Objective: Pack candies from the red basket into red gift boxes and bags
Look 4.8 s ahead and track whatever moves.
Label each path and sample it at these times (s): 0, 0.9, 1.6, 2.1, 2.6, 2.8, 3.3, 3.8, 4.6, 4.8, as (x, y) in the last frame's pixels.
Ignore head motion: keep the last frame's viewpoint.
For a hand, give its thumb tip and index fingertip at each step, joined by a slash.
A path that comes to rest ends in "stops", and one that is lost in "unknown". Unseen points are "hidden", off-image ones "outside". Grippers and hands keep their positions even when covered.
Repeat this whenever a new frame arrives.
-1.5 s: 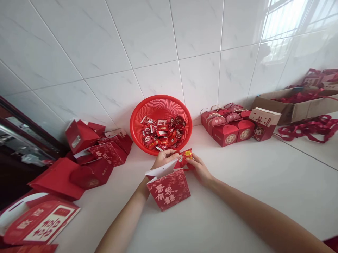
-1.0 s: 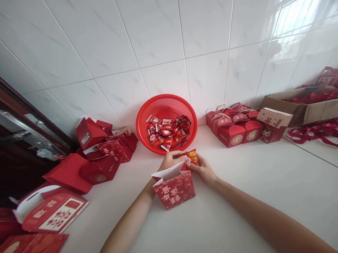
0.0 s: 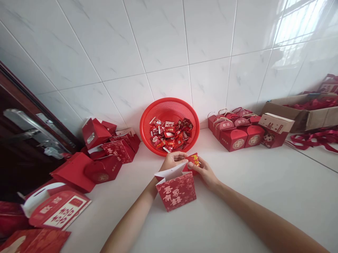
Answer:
left hand: (191, 161)/(188, 156) (156, 139)/(159, 138) (157, 140)/(157, 135) (171, 122)/(168, 117) (159, 125)/(161, 123) (150, 128)/(155, 127) (154, 133)/(157, 129) (155, 133)/(157, 133) (156, 130)/(158, 130) (155, 129)/(157, 129)

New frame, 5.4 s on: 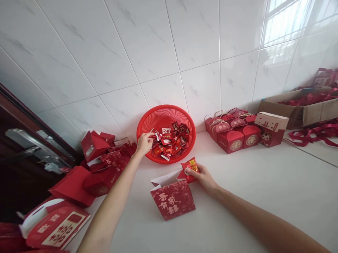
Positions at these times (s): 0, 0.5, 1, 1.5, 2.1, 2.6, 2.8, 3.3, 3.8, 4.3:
red floral gift bag: (173, 197) (173, 197) (173, 197) (173, 197) (173, 197) (173, 197) (173, 197) (172, 202) (185, 190) (184, 191)
bunch of red and yellow candy packets: (190, 168) (190, 168) (190, 168) (190, 169) (191, 169) (191, 170) (191, 170) (191, 172) (183, 154) (179, 164)
small red wrapped candy: hidden hidden (168, 145) (163, 148) (162, 180) hidden hidden hidden hidden hidden
left hand: (151, 141)/(156, 135) (166, 152)/(172, 148) (168, 153)/(172, 152) (173, 151)/(170, 144) (166, 183)/(162, 181) (166, 180)/(167, 175) (164, 183)/(166, 184) (165, 186)/(169, 175) (182, 179)/(184, 162) (182, 181)/(185, 169)
right hand: (187, 168)/(186, 169) (186, 168)/(186, 169) (187, 168)/(186, 169) (186, 168)/(186, 169) (187, 170)/(186, 170) (186, 171)/(186, 170) (186, 171)/(186, 170) (186, 175)/(185, 168) (178, 168)/(180, 158) (177, 179)/(184, 170)

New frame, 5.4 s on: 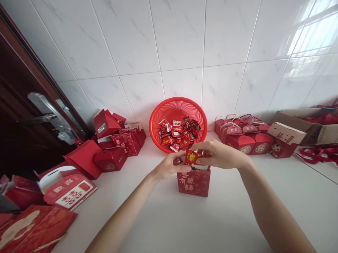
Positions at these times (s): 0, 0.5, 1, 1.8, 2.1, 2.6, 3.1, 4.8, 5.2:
red floral gift bag: (193, 179) (192, 180) (192, 179) (190, 166) (192, 168) (194, 170) (193, 167) (285, 156) (285, 156)
left hand: (193, 169)/(197, 155) (189, 168)/(193, 150) (186, 176)/(194, 151) (183, 153)/(175, 133) (183, 153)/(177, 147) (185, 156)/(180, 154) (183, 151)/(183, 144) unknown
right hand: (197, 161)/(191, 159) (193, 165)/(189, 172) (195, 164)/(185, 167) (196, 150)/(191, 138) (196, 148)/(193, 143) (195, 145)/(193, 145) (195, 149)/(194, 151) unknown

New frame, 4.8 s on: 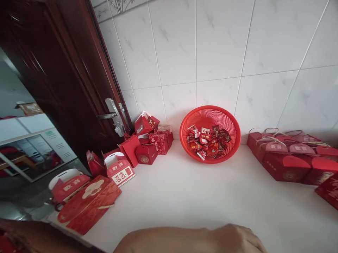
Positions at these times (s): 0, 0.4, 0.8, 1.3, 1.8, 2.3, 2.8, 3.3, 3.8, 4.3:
red floral gift bag: (158, 143) (158, 143) (158, 143) (162, 144) (188, 164) (219, 186) (208, 179) (209, 181) (209, 179) (206, 180)

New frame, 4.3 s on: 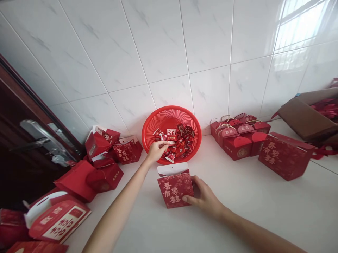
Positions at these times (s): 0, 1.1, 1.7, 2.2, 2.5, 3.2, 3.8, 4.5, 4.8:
red floral gift bag: (176, 187) hidden (176, 187) (176, 188) (175, 188) (181, 198) stops
dark red candy packet: hidden hidden hidden hidden hidden (180, 144) (195, 167) (200, 174) (201, 174)
left hand: (169, 144)/(170, 145) (166, 154)/(170, 153) (170, 156)/(170, 155) (170, 141)/(172, 136) (173, 143)/(175, 134) (183, 143)/(181, 150) (198, 175)/(196, 171) (175, 154)/(179, 156) (171, 162)/(179, 169)

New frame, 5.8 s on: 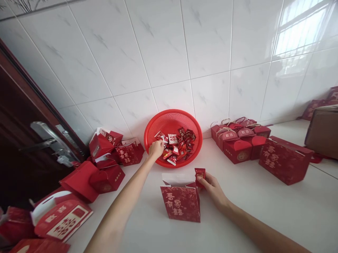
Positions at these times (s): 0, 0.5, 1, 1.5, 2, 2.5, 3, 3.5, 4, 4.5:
dark red candy packet: (200, 176) (201, 175) (204, 174) (207, 177) (208, 177) (208, 176) (208, 176) stops
red and white candy packet: (163, 140) (168, 147) (196, 170) (197, 174) (199, 173) (199, 174) (199, 174) (200, 177) (201, 169) (201, 170)
orange-red candy packet: hidden hidden hidden hidden hidden (185, 145) (191, 150) (201, 173) (200, 175) (199, 175)
left hand: (164, 144)/(165, 147) (167, 140)/(169, 144) (196, 162)/(199, 165) (195, 164)/(197, 167) (185, 150)/(186, 148) (187, 148)/(187, 146) (190, 150)/(190, 147) (197, 168)/(199, 166) (182, 149)/(186, 149) (179, 143)/(179, 142)
right hand: (197, 175)/(197, 180) (197, 180)/(198, 179) (199, 173)/(198, 175) (198, 173)/(198, 179) (199, 173)/(199, 175) (199, 174)/(200, 175) (201, 171)/(200, 171) (203, 168)/(198, 168) (201, 171)/(198, 169) (201, 171)/(198, 170)

